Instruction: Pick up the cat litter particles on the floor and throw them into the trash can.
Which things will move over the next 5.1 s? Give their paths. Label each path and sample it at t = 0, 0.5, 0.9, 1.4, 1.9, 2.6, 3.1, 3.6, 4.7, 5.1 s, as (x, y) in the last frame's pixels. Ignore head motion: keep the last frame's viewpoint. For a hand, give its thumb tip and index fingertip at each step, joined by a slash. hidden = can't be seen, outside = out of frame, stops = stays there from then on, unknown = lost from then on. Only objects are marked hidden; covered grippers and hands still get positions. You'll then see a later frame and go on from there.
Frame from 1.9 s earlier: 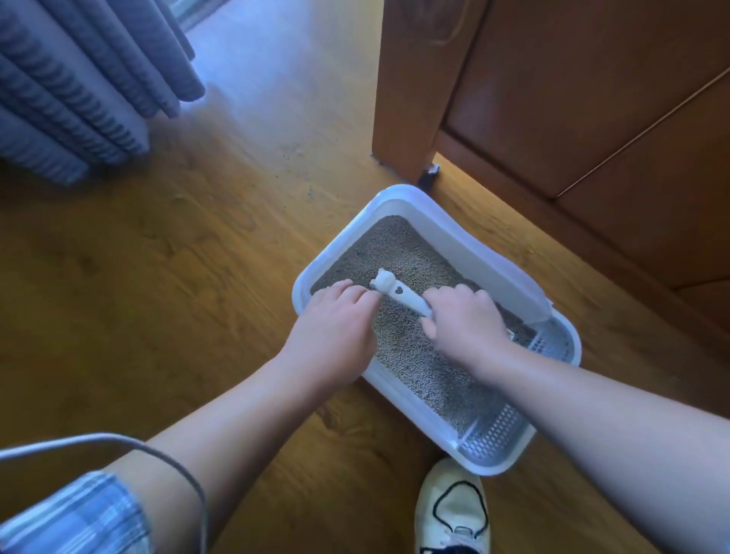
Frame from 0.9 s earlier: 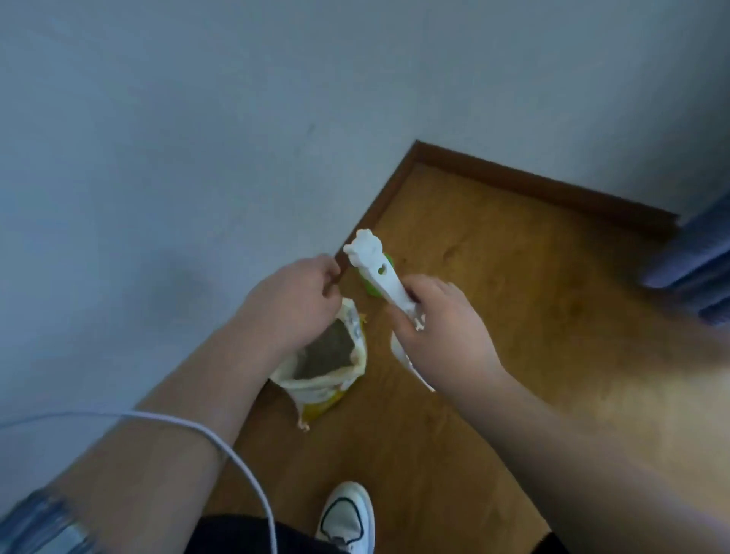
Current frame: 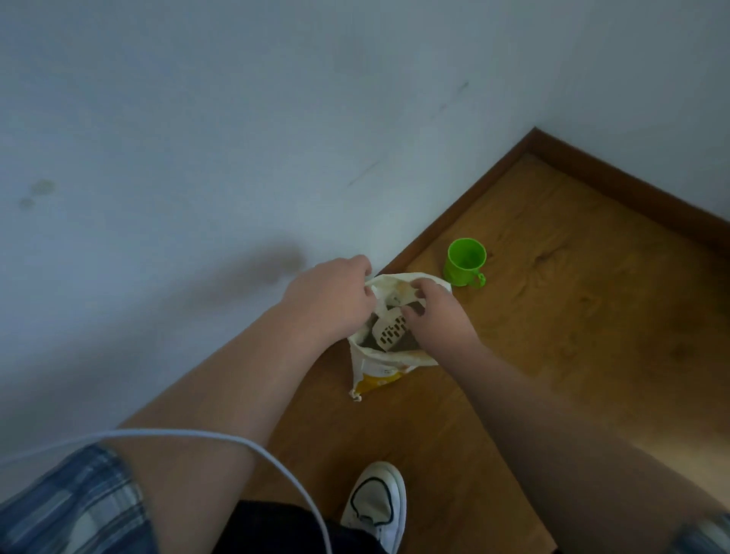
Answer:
left hand: (369, 282)/(369, 271) (600, 317)/(609, 281) outside outside outside outside outside outside outside outside
right hand: (405, 305)/(412, 282) (633, 350)/(651, 316) outside outside outside outside outside outside outside outside

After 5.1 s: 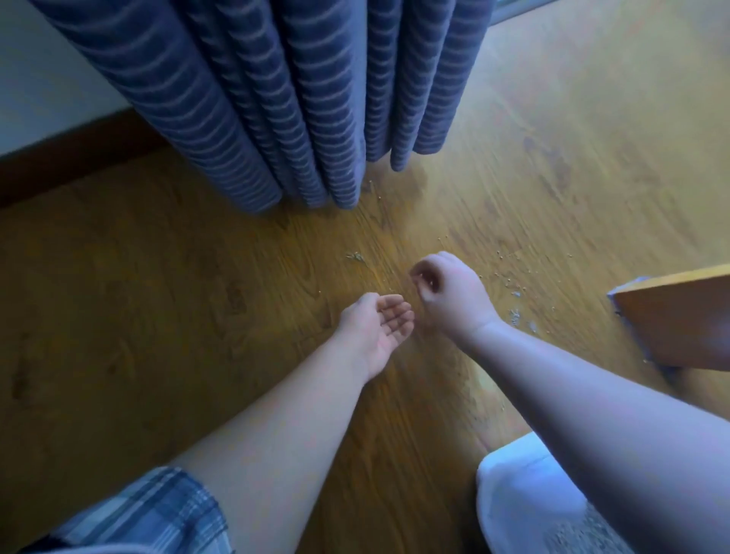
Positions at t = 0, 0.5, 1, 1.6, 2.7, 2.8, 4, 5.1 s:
left hand: (381, 303)/(403, 303) (354, 305)/(378, 305) (353, 290)/(376, 287) (321, 300)/(349, 299) (453, 349)/(476, 352) (449, 352)/(471, 356) (431, 325)/(450, 327) (429, 331)/(449, 336)
right hand: (419, 277)/(410, 280) (413, 265)/(411, 274) (405, 228)/(398, 229) (387, 196)/(379, 201) (520, 360)/(553, 365) (518, 360)/(550, 370) (539, 300)/(538, 257) (501, 341)/(477, 294)

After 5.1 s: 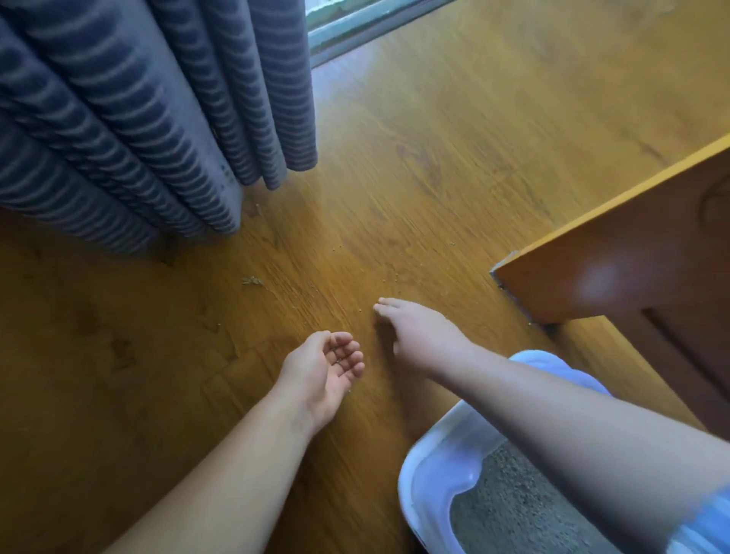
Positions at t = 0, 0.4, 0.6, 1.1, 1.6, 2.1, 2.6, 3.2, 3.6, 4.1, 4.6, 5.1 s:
small bunch of grey cat litter granules: hidden hidden hidden hidden hidden (339, 376) (338, 374) (325, 377) (332, 374) (321, 384) (319, 389) (326, 400)
left hand: (332, 338)/(350, 339) (345, 338)/(364, 339) (340, 341)/(358, 341) (323, 354)/(344, 354) (335, 358)/(355, 357) (331, 362)/(357, 359) (331, 360)/(354, 356) (317, 363)/(343, 358) (327, 360)/(351, 358) (317, 367)/(338, 362) (316, 372)/(339, 369) (322, 374)/(347, 382)
right hand: (401, 333)/(375, 293) (407, 318)/(402, 272) (406, 339)/(379, 308) (404, 301)/(383, 284) (403, 329)/(390, 334) (389, 323)/(389, 332) (375, 314)/(370, 317) (358, 313)/(360, 317) (393, 346)/(391, 351) (408, 406)/(427, 399) (420, 387)/(430, 396) (335, 397)/(347, 403)

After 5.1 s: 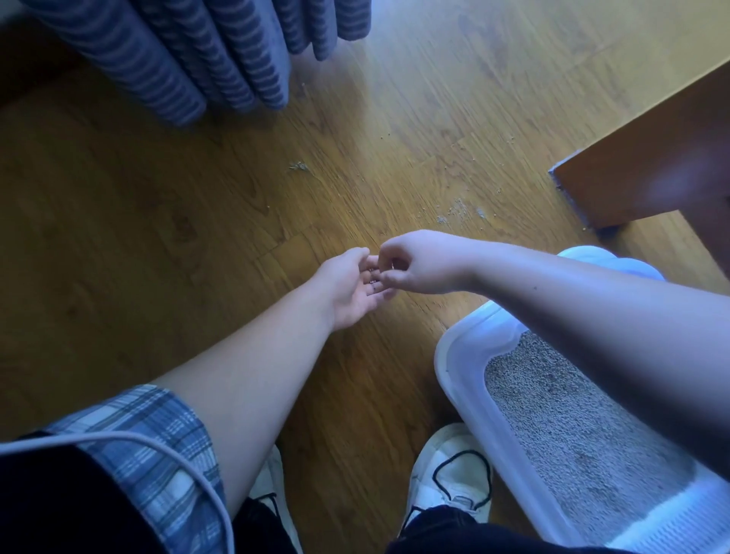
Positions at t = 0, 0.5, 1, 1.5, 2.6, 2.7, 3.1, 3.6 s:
small bunch of grey cat litter granules: (370, 281) (329, 278) (358, 283) (335, 278) (392, 254) (394, 255) (387, 254) (382, 251)
left hand: (367, 257)/(391, 266) (328, 261)/(351, 261) (352, 261)/(377, 269) (331, 258)/(352, 258) (388, 236)/(413, 238) (388, 235)/(412, 237) (383, 236)/(405, 238) (375, 233)/(398, 233)
right hand: (380, 274)/(391, 279) (411, 270)/(416, 282) (375, 271)/(383, 281) (397, 276)/(401, 284) (456, 203)/(452, 205) (450, 204)/(448, 205) (451, 205)/(457, 208) (435, 201)/(431, 202)

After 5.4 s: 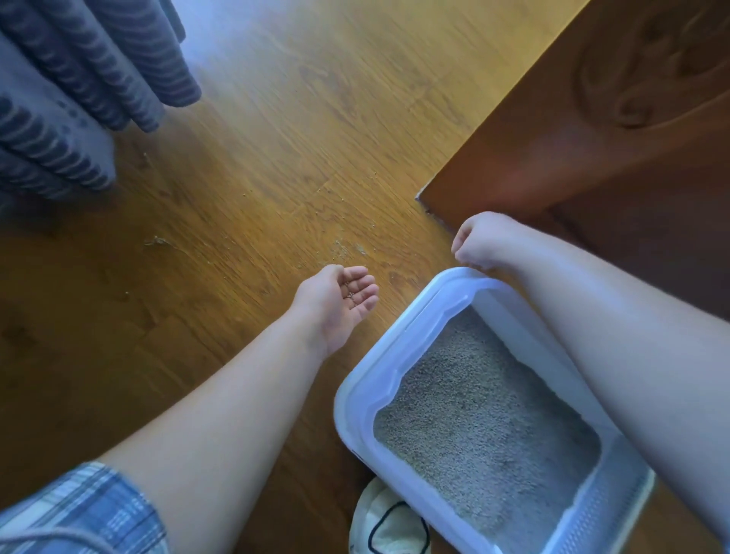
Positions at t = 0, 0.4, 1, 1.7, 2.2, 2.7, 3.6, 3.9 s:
small bunch of grey cat litter granules: hidden (335, 304) (316, 308) (329, 306) (308, 314) (311, 316) (305, 324) (317, 326)

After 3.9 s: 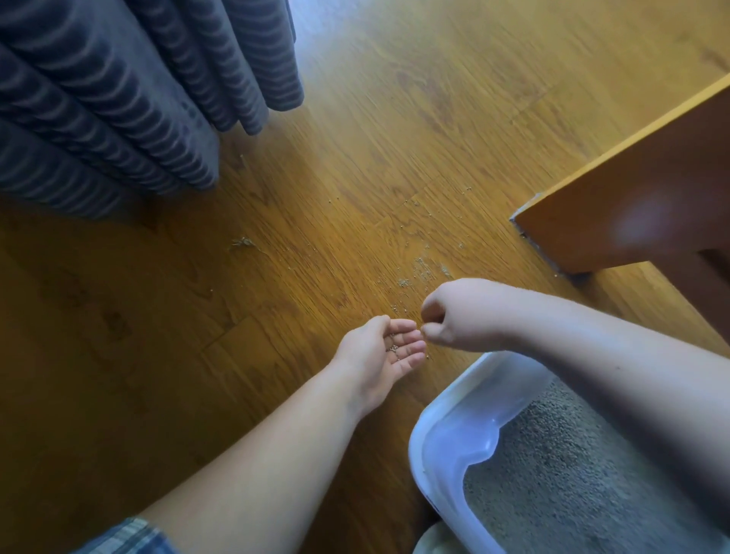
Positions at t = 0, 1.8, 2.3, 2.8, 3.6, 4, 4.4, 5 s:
small bunch of grey cat litter granules: (392, 348) hidden (424, 331) (377, 331) (346, 338) (352, 341) (353, 344) (346, 343)

